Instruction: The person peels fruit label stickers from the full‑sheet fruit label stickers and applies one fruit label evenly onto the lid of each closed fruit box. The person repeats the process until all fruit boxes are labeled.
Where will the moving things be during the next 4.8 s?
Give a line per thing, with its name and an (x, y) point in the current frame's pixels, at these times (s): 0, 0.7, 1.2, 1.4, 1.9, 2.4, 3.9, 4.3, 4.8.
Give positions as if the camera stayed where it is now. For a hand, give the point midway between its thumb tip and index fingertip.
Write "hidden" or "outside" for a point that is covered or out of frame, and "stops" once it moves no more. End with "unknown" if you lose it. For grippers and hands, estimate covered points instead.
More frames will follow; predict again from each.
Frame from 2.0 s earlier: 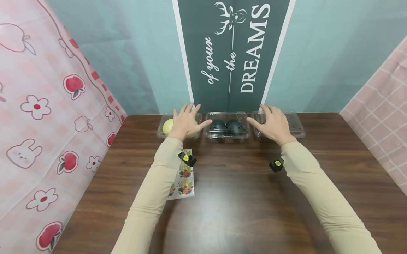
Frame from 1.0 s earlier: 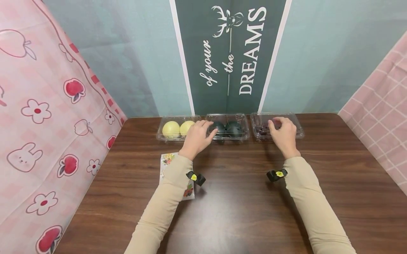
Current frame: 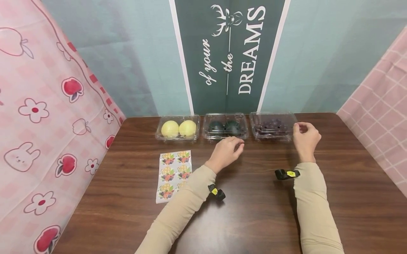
clear plastic box of purple grapes: (275, 126) (275, 126) (275, 126) (275, 126) (275, 126) (276, 128) (277, 134) (278, 136) (281, 142)
left hand: (248, 144) (263, 146) (265, 143) (264, 141) (263, 137) (265, 139) (261, 143) (261, 146) (264, 153)
right hand: (305, 124) (317, 131) (315, 132) (312, 132) (308, 132) (311, 135) (311, 139) (312, 141) (316, 146)

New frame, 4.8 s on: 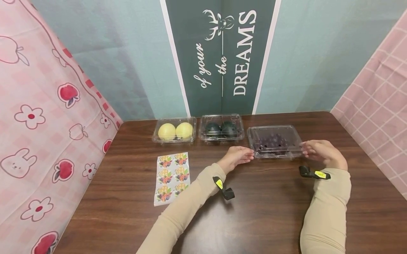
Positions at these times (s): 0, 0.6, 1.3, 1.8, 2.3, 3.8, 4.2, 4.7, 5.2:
clear plastic box of purple grapes: (275, 142) (275, 142) (275, 144) (276, 148) (277, 150) (273, 156) (270, 157) (264, 158) (258, 158)
left hand: (259, 153) (255, 146) (256, 147) (256, 152) (255, 152) (250, 155) (248, 156) (242, 157) (235, 156)
right hand: (309, 144) (307, 142) (311, 145) (311, 151) (312, 150) (304, 155) (301, 156) (295, 157) (287, 157)

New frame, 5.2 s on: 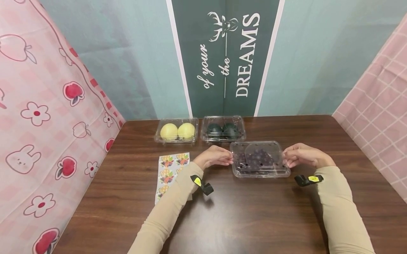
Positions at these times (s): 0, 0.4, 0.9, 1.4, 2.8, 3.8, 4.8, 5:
clear plastic box of purple grapes: (259, 159) (257, 159) (254, 158) (248, 159) (233, 159) (229, 157) stops
left hand: (237, 157) (234, 158) (232, 156) (226, 158) (212, 157) (208, 154) (198, 154) (190, 156)
right hand: (289, 159) (287, 157) (282, 156) (276, 157) (261, 157) (258, 154) stops

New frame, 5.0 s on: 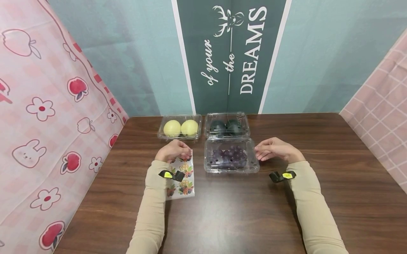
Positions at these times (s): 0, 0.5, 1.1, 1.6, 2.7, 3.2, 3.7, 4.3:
sheet of fruit label stickers: (179, 174) (179, 174) (179, 174) (177, 174) (176, 171) (178, 164) (180, 154) (186, 144)
single fruit label sticker: hidden (186, 156) (186, 156) (186, 155) (190, 156) (193, 149) (195, 140) (199, 133)
left hand: (193, 153) (174, 155) (165, 157) (168, 156) (171, 144) (173, 136) (174, 127) (176, 122)
right hand: (260, 152) (262, 147) (263, 147) (263, 145) (266, 140) (265, 137) (253, 137) (229, 141)

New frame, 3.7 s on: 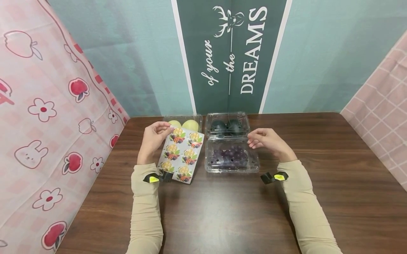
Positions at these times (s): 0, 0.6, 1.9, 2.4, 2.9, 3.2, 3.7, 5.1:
sheet of fruit label stickers: (181, 155) (186, 144) (191, 148) (195, 142) (194, 147) stops
single fruit label sticker: (196, 140) (200, 133) (201, 138) stops
left hand: (174, 128) (177, 123) (202, 132) (202, 130) (205, 132) (208, 136) stops
right hand: (254, 137) (229, 141) (210, 141) (212, 139) stops

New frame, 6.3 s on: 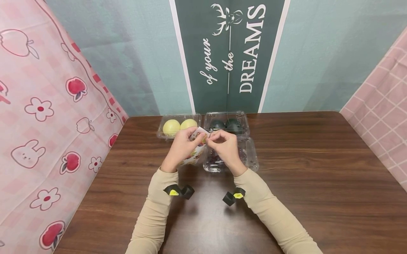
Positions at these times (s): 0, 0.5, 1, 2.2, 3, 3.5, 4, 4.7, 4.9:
sheet of fruit label stickers: (194, 150) (194, 151) (190, 154) (191, 153) (192, 154) (183, 147) (168, 149) (172, 163) (172, 163)
single fruit label sticker: (203, 139) (203, 140) (198, 142) (196, 145) (198, 146) (201, 140) (206, 137) (207, 136) (209, 135)
left hand: (208, 135) (208, 134) (202, 132) (197, 133) (190, 136) (181, 132) (161, 132) (196, 150) (199, 152)
right hand: (212, 140) (212, 142) (209, 143) (207, 142) (208, 144) (213, 140) (216, 137) (218, 135) (219, 134)

